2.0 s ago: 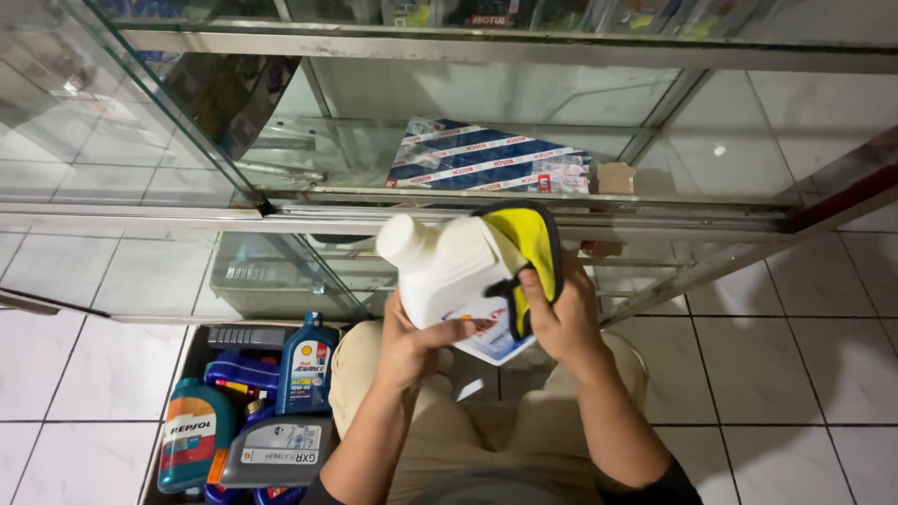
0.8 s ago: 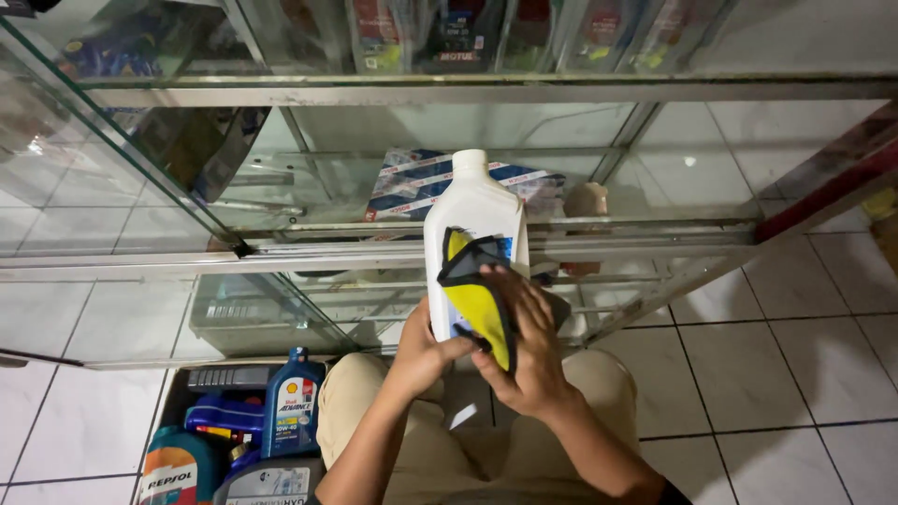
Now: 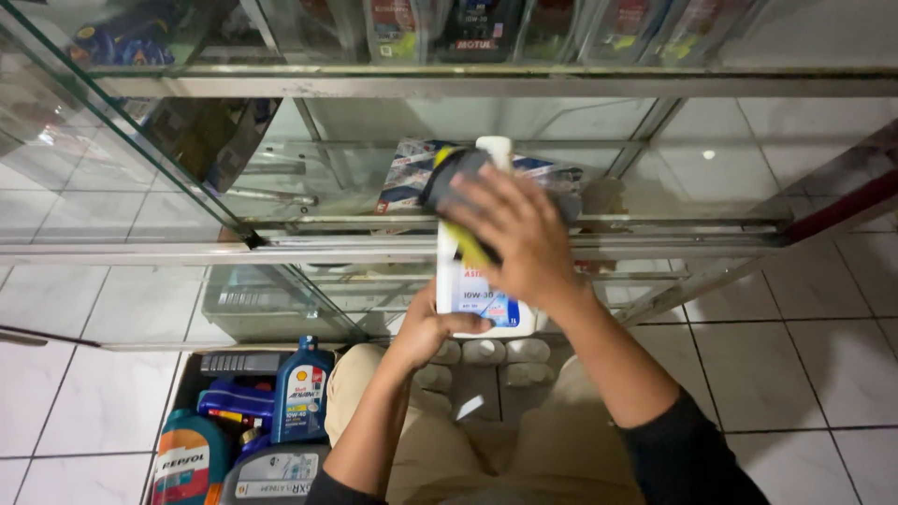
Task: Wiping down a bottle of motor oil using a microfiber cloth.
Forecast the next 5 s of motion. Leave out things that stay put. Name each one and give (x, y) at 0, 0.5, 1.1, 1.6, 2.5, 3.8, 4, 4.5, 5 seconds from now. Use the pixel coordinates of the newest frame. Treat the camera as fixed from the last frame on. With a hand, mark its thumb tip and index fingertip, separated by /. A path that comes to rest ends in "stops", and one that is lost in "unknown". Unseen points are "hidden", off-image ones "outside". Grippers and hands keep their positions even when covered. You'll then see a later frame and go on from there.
white Shell Helix oil bottle: (488, 241) (496, 243) (491, 251) (499, 240) (494, 250) (462, 284) (467, 284) (479, 253) (479, 214)
yellow and gray microfiber cloth: (463, 199) (527, 266) (470, 188) (534, 226) (546, 345) (531, 327) (569, 313) (485, 305) (451, 253)
left hand: (479, 327)/(481, 294) (484, 324)/(485, 285) (484, 332)/(484, 292) (493, 328)/(496, 279) (523, 333)/(511, 298) (503, 374)/(500, 334) (502, 380)/(494, 332) (464, 348)/(466, 297) (452, 298)/(456, 264)
right hand: (460, 252)/(449, 208) (506, 306)/(518, 258) (461, 231)/(461, 191) (499, 276)/(522, 226) (536, 348)/(518, 315) (527, 364)/(548, 322) (551, 351)/(557, 319) (486, 346)/(479, 303) (437, 301)/(438, 245)

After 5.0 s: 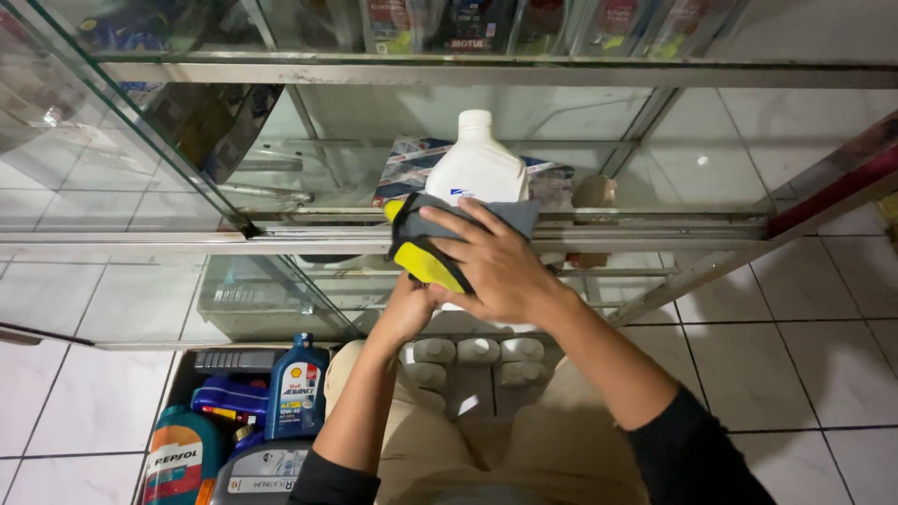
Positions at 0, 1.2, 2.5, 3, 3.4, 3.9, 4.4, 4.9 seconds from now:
white Shell Helix oil bottle: (474, 208) (481, 213) (481, 215) (489, 215) (480, 215) (489, 212) (510, 208) (480, 229)
yellow and gray microfiber cloth: (446, 241) (467, 252) (504, 160) (538, 198) (501, 149) (526, 226) (477, 232) (557, 228)
left hand: (448, 289)/(452, 258) (451, 289)/(456, 269) (479, 279)/(475, 265) (484, 277)/(481, 267) (479, 279)/(476, 269) (482, 276)/(474, 257) (473, 309)/(461, 277) (476, 318)/(457, 284)
right hand: (432, 287)/(434, 234) (456, 297)/(459, 251) (491, 201)/(503, 159) (517, 233)/(531, 195) (479, 204)/(474, 165) (504, 272)/(526, 220) (453, 298)/(437, 255) (535, 258)/(534, 234)

